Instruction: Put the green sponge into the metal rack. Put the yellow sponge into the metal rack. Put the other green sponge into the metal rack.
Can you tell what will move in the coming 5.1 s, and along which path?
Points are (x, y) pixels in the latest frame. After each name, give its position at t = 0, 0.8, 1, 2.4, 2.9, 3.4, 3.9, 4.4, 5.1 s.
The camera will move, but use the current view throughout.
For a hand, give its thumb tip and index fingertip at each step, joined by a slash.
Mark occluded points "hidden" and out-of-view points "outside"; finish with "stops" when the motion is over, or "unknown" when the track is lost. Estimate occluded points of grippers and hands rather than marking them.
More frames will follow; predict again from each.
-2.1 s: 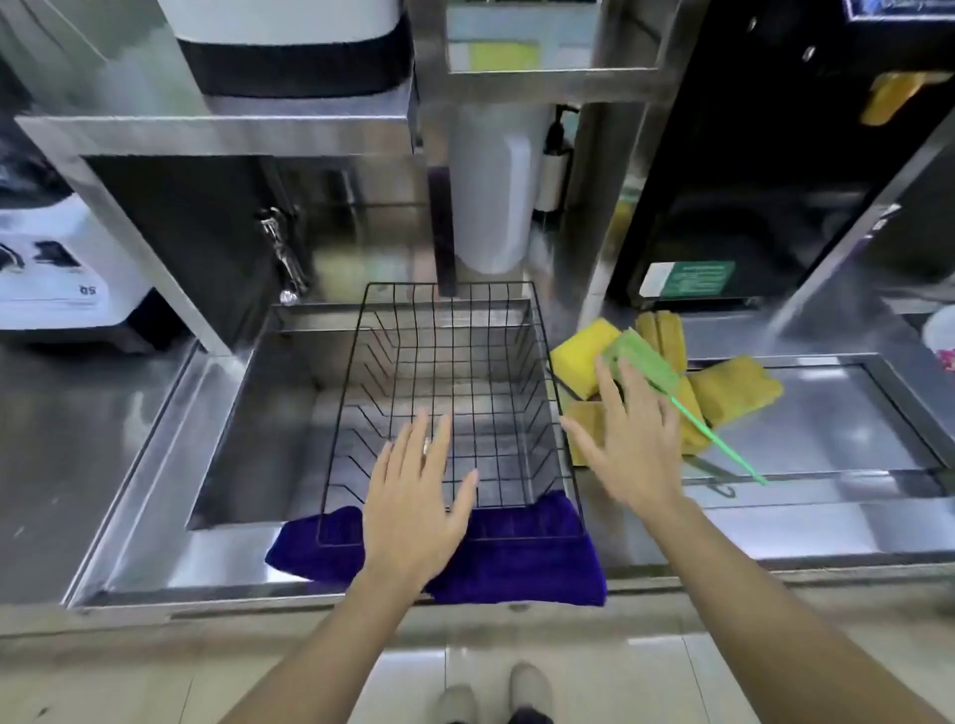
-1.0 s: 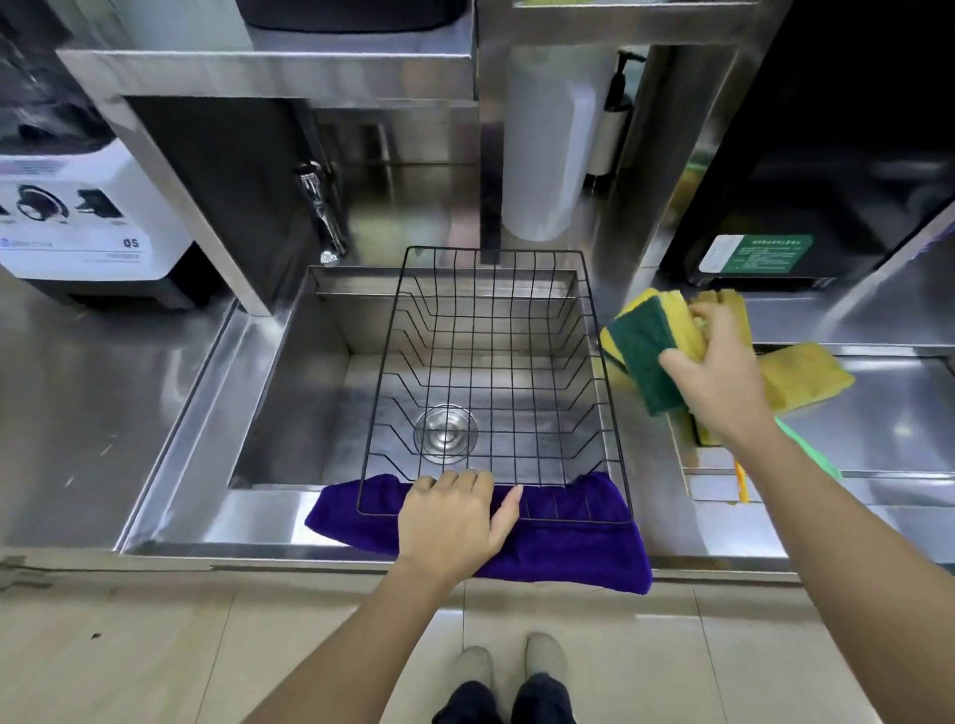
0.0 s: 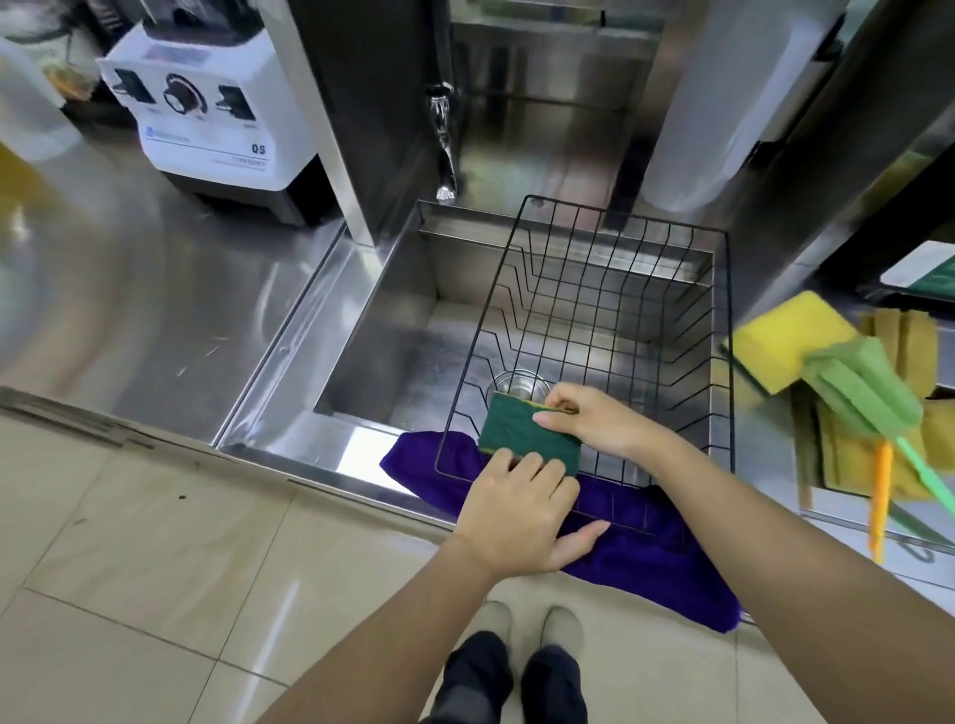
dark green and yellow sponge: (785, 342) (761, 341) (782, 345) (551, 362) (553, 373) stops
green and yellow sponge: (940, 433) (940, 433) (940, 433) (940, 433) (940, 433) (940, 433) (940, 433) (949, 434) outside
left hand: (601, 505)/(552, 490) (641, 523)/(590, 482) (644, 520)/(593, 480) (642, 524)/(593, 483) (642, 522)/(592, 486) (641, 521)/(592, 485) (732, 555)/(668, 513) stops
right hand: (531, 415)/(542, 421) (768, 345)/(757, 293) (784, 376)/(757, 301) (559, 406)/(565, 339) (570, 378)/(573, 359) (574, 372)/(583, 338) (799, 310)/(785, 296) (951, 478)/(952, 407) outside

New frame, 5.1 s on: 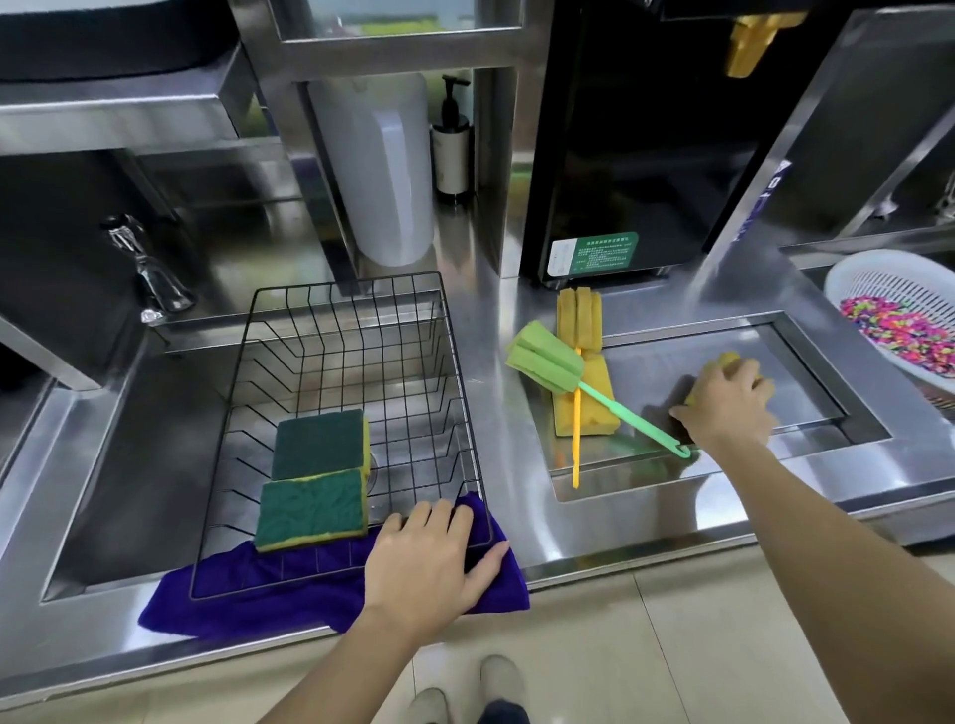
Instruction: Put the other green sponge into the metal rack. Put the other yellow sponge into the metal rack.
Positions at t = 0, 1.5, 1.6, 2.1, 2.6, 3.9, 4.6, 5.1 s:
green and yellow sponge: (718, 381) (339, 372) (333, 383) (352, 383) (324, 391) stops
thick yellow and green sponge: (586, 402) (586, 402) (586, 402) (586, 402) (586, 402) (586, 402) (586, 402) (576, 418)
green sponge brush: (585, 388) (585, 388) (585, 388) (585, 388) (585, 388) (534, 377) (513, 389) (513, 389)
yellow brush with orange handle: (579, 369) (579, 369) (579, 369) (579, 369) (579, 369) (522, 408) (472, 337) (472, 337)
left hand: (497, 534)/(453, 526) (377, 524)/(343, 546) (377, 524)/(343, 546) (388, 522)/(355, 545) (366, 520)/(338, 547) (473, 523)/(435, 531) stops
right hand: (681, 411)/(713, 379) (339, 347)/(372, 349) (334, 356)/(369, 358) (357, 372)/(395, 365) (411, 353)/(417, 346) (527, 391)/(539, 345) (515, 365)/(523, 354) (539, 420)/(585, 380)

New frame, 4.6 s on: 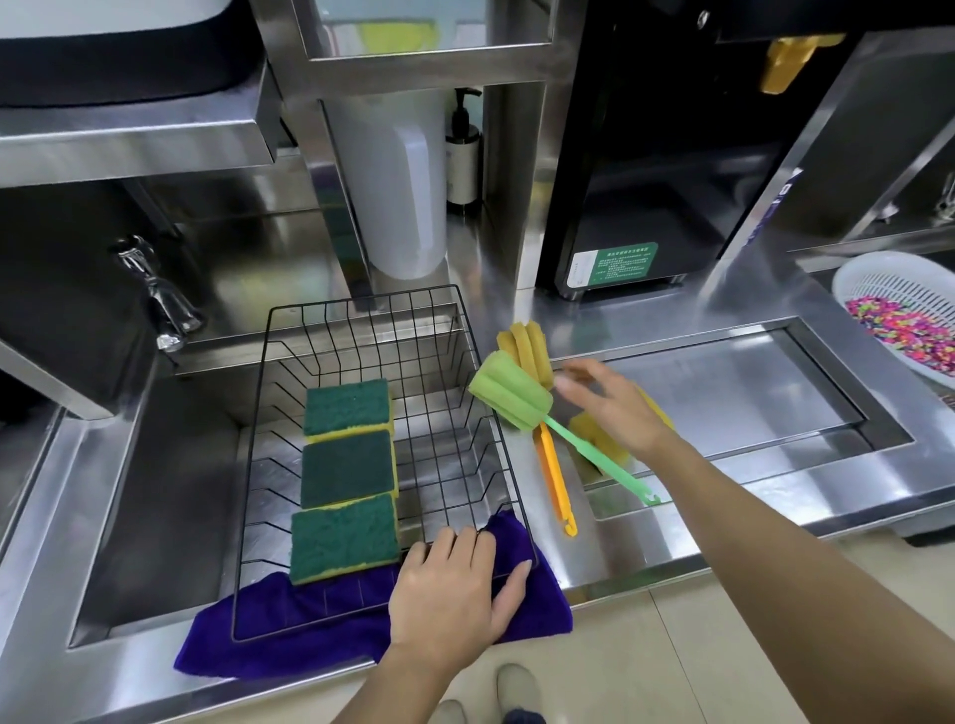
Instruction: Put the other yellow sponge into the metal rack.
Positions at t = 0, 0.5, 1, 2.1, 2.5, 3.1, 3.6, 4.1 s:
thick yellow and green sponge: (613, 433) (607, 432) (630, 342) (356, 347) (349, 368) (326, 369) (336, 369) (335, 368)
left hand: (519, 546)/(475, 553) (519, 547)/(475, 553) (519, 545)/(475, 554) (398, 551)/(373, 578) stops
right hand: (549, 383)/(552, 369) (568, 435)/(609, 391) (608, 349)/(659, 345) (363, 382)/(396, 329) (339, 352)/(370, 356) (331, 385)/(359, 371) (363, 395)/(356, 373) (458, 339)/(463, 317)

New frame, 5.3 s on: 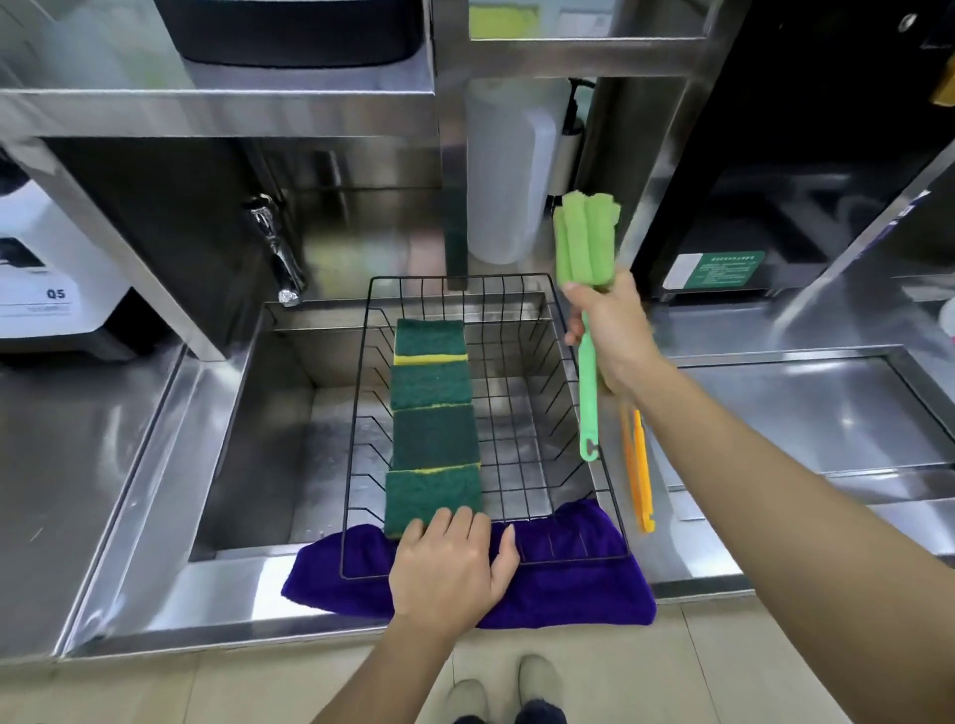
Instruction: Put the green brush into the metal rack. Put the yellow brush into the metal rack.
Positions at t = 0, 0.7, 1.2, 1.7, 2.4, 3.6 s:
green sponge brush: (586, 316) (487, 408) (491, 414) stops
yellow brush with orange handle: (637, 427) (637, 427) (637, 427) (637, 415) (650, 338) (522, 414)
right hand: (564, 292)/(580, 278) (488, 396)/(504, 372) (489, 398)/(506, 381) (630, 354)/(649, 355) (625, 345)/(633, 359) (503, 413)/(521, 417)

